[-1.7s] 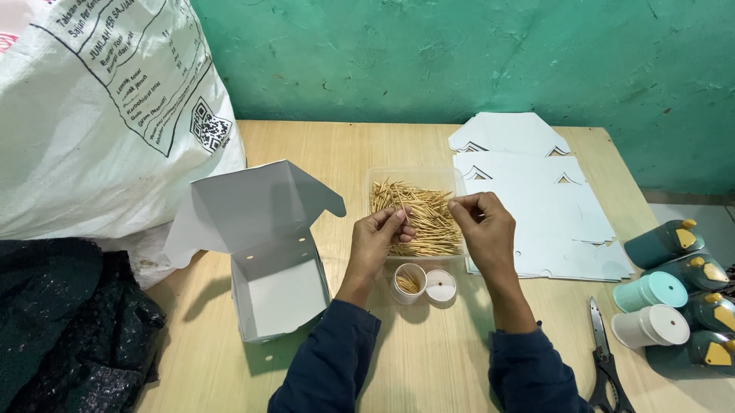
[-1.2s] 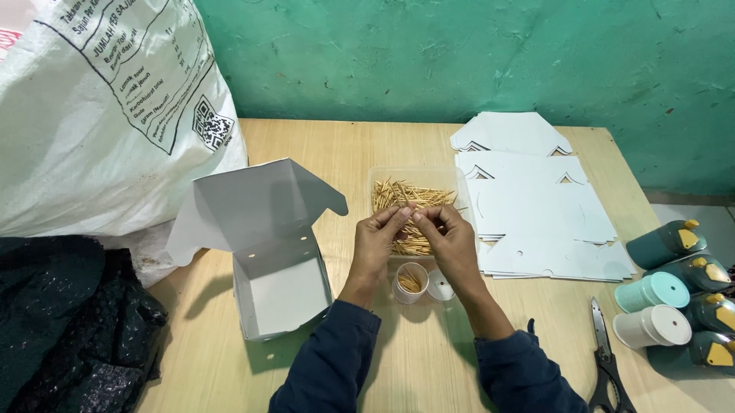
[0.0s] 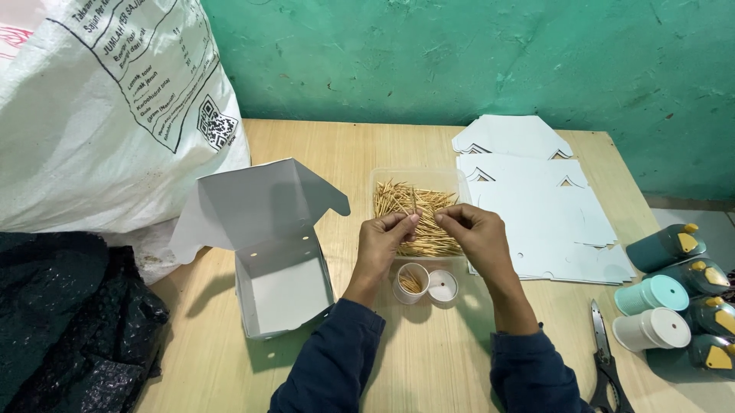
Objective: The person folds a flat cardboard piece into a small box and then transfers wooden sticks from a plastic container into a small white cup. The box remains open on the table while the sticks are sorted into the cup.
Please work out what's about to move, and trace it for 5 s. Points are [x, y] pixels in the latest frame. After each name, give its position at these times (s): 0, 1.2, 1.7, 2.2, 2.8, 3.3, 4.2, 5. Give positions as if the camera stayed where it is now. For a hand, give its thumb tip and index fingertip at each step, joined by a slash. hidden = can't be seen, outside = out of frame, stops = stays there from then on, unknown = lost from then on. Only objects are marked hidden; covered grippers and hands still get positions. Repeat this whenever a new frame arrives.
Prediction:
small bunch of wooden toothpicks: [413, 206] [432, 228] [423, 244] [428, 240] [414, 256] [407, 273] hidden hidden
left hand: [419, 216]/[419, 220] [433, 241]/[435, 233] [431, 261]/[433, 257] [433, 254]/[432, 255] [417, 263]/[420, 258] [399, 253]/[400, 258] [409, 227]/[417, 226] [412, 226]/[408, 222]
right hand: [436, 219]/[435, 214] [427, 226]/[426, 223] [422, 240]/[420, 234] [425, 236]/[420, 220] [418, 247]/[420, 244] [406, 274]/[410, 271] [437, 221]/[435, 220] [424, 229]/[427, 229]

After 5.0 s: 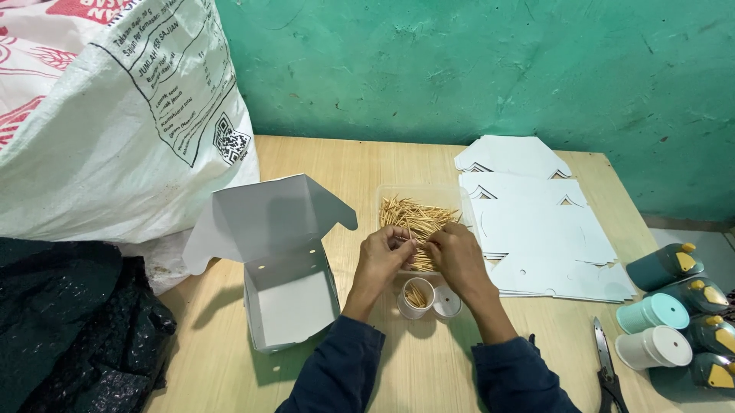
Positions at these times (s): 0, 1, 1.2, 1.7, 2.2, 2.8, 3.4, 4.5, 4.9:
small bunch of wooden toothpicks: [409, 235] [402, 226] [403, 226] [408, 225] [415, 223] [413, 224] [425, 229] [434, 244] [435, 242]
left hand: [415, 242]/[412, 238] [411, 228]/[407, 230] [410, 229]/[407, 230] [414, 228]/[413, 232] [418, 229]/[417, 232] [420, 232]/[417, 234] [428, 241]/[425, 239] [436, 255]/[436, 250] [436, 260]/[435, 254]
right hand: [427, 245]/[430, 246] [427, 242]/[427, 242] [429, 246]/[430, 247] [449, 233]/[450, 234] [423, 238]/[422, 236] [441, 247]/[444, 254] [427, 232]/[426, 230] [433, 233]/[433, 216] [434, 236]/[431, 223]

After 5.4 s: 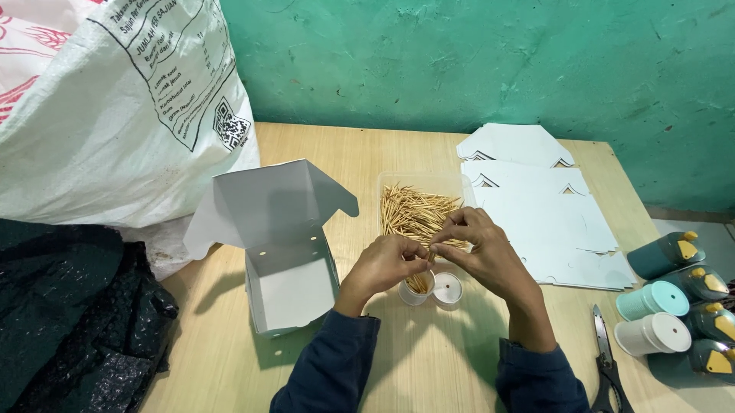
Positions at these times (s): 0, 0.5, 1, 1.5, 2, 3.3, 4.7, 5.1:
small bunch of wooden toothpicks: [431, 254] [415, 271] hidden hidden hidden hidden hidden hidden
left hand: [431, 268]/[430, 263] [407, 256]/[413, 256] [416, 232]/[423, 227] [415, 232]/[424, 227] [421, 229]/[426, 230] [429, 234]/[432, 230] [429, 230]/[428, 227] [427, 228]/[426, 224]
right hand: [433, 247]/[433, 245] [419, 273]/[420, 271] [432, 242]/[432, 241] [439, 242]/[438, 242] [440, 224]/[438, 221] [440, 220]/[436, 189] [433, 225]/[433, 220] [430, 220]/[428, 218]

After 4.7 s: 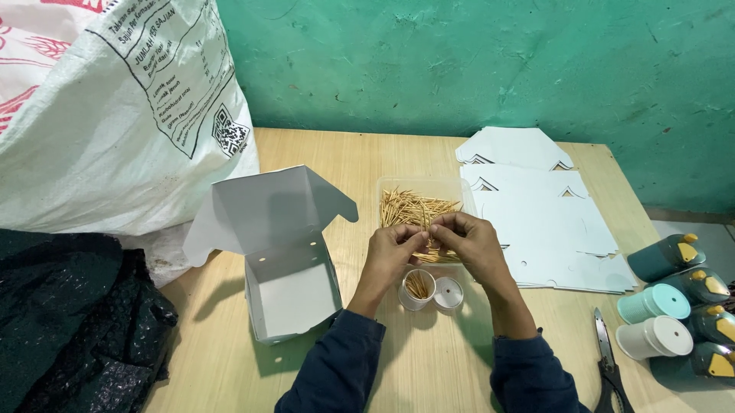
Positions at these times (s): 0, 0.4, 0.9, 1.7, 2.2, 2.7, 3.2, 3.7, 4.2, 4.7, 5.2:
small bunch of wooden toothpicks: [426, 225] [427, 222] [421, 219] [416, 214] [415, 211] [420, 215] [434, 258] [414, 280] hidden hidden hidden
left hand: [428, 235]/[426, 232] [425, 233]/[425, 229] [421, 230]/[422, 228] [419, 225]/[419, 224] [416, 221]/[414, 217] [424, 227]/[421, 220] [428, 267]/[433, 261] [408, 280]/[408, 282] [412, 247]/[418, 246] [416, 241]/[420, 232] [418, 242]/[418, 237]
right hand: [432, 230]/[431, 225] [429, 226]/[426, 223] [435, 244]/[438, 245] [430, 221]/[429, 219] [415, 225]/[414, 223] [428, 228]/[429, 220] [433, 249]/[431, 244] [415, 280]/[411, 276] [424, 256]/[424, 253] [436, 239]/[435, 239] [437, 229]/[437, 225]

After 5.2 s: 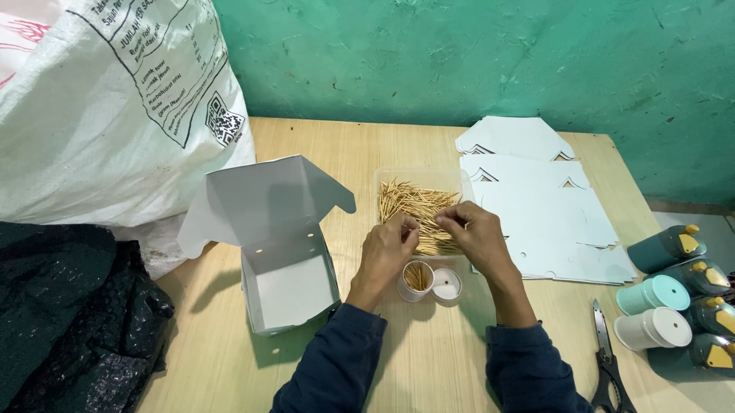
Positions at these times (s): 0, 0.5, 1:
right hand: [436, 222]/[437, 218] [443, 228]/[441, 226] [449, 212]/[449, 212]

